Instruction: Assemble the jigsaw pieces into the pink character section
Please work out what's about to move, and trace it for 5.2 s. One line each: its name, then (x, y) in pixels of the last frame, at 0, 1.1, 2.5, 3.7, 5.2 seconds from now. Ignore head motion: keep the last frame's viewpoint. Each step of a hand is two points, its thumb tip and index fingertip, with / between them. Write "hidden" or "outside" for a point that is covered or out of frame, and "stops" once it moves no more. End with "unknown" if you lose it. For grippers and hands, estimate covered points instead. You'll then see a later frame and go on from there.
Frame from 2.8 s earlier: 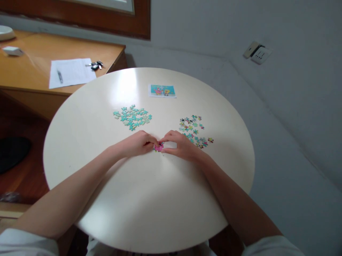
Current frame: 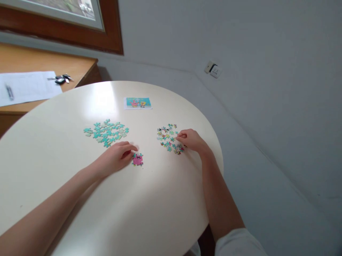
right hand: (177, 138)/(178, 141) (178, 143)/(177, 141) (175, 143)/(175, 141) (175, 141)/(176, 140) (185, 134)/(180, 130)

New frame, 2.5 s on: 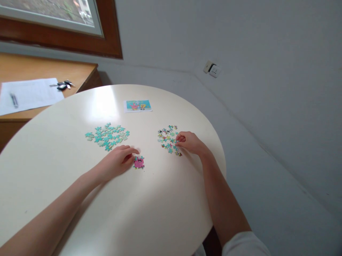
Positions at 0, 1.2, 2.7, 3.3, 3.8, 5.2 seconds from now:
right hand: (176, 145)/(176, 142) (176, 142)/(176, 142) (186, 135)/(181, 131) (180, 137)/(175, 135) (177, 137)/(172, 135) (170, 137)/(164, 135)

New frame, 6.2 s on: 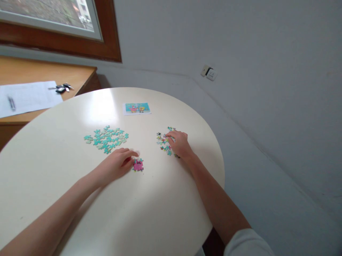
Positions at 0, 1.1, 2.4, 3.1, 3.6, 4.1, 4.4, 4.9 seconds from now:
right hand: (169, 138)/(164, 138) (175, 135)/(172, 131) (182, 136)/(178, 136) (181, 136)/(178, 137) (182, 137)/(178, 137) (182, 137)/(178, 137) (181, 137)/(178, 137) (179, 138)/(177, 136)

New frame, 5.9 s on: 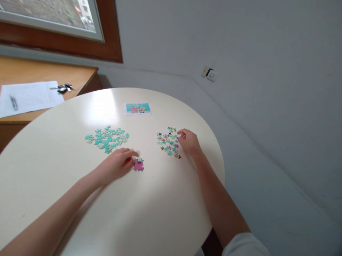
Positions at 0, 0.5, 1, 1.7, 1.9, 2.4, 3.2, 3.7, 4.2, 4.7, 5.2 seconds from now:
right hand: (181, 139)/(177, 134) (179, 140)/(176, 136) (179, 139)/(175, 137) (178, 139)/(172, 137) (174, 140)/(170, 138) (168, 142)/(166, 141) (166, 143)/(164, 139) (168, 143)/(164, 140) (171, 143)/(164, 144) (175, 138)/(169, 136) (171, 140)/(167, 136)

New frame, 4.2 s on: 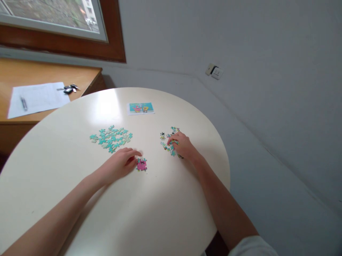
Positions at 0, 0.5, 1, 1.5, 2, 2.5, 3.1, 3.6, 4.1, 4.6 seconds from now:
right hand: (174, 143)/(167, 144) (178, 138)/(172, 136) (174, 139)/(170, 136) (174, 140)/(171, 135) (176, 141)/(173, 135) (189, 135)/(183, 134) (182, 138)/(181, 138) (191, 139)/(187, 139) (188, 148)/(189, 145) (188, 146)/(188, 146)

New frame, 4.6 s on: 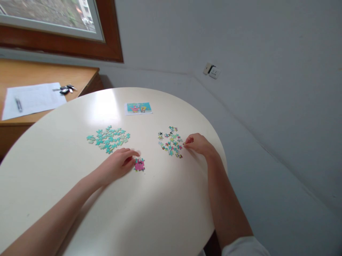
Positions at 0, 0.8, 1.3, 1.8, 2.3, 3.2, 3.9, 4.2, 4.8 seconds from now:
left hand: (134, 160)/(140, 158) (134, 159)/(140, 157) (134, 159)/(140, 157) (134, 159)/(140, 157) (134, 159)/(140, 157) (141, 172)/(139, 159) (140, 168)/(138, 160) (139, 168)/(137, 159) (137, 160)/(137, 159)
right hand: (186, 146)/(186, 146) (184, 144)/(186, 143) (185, 145)/(186, 145) (184, 144)/(186, 143) (184, 144)/(186, 143) (180, 137)/(181, 137) (166, 140)/(163, 141) stops

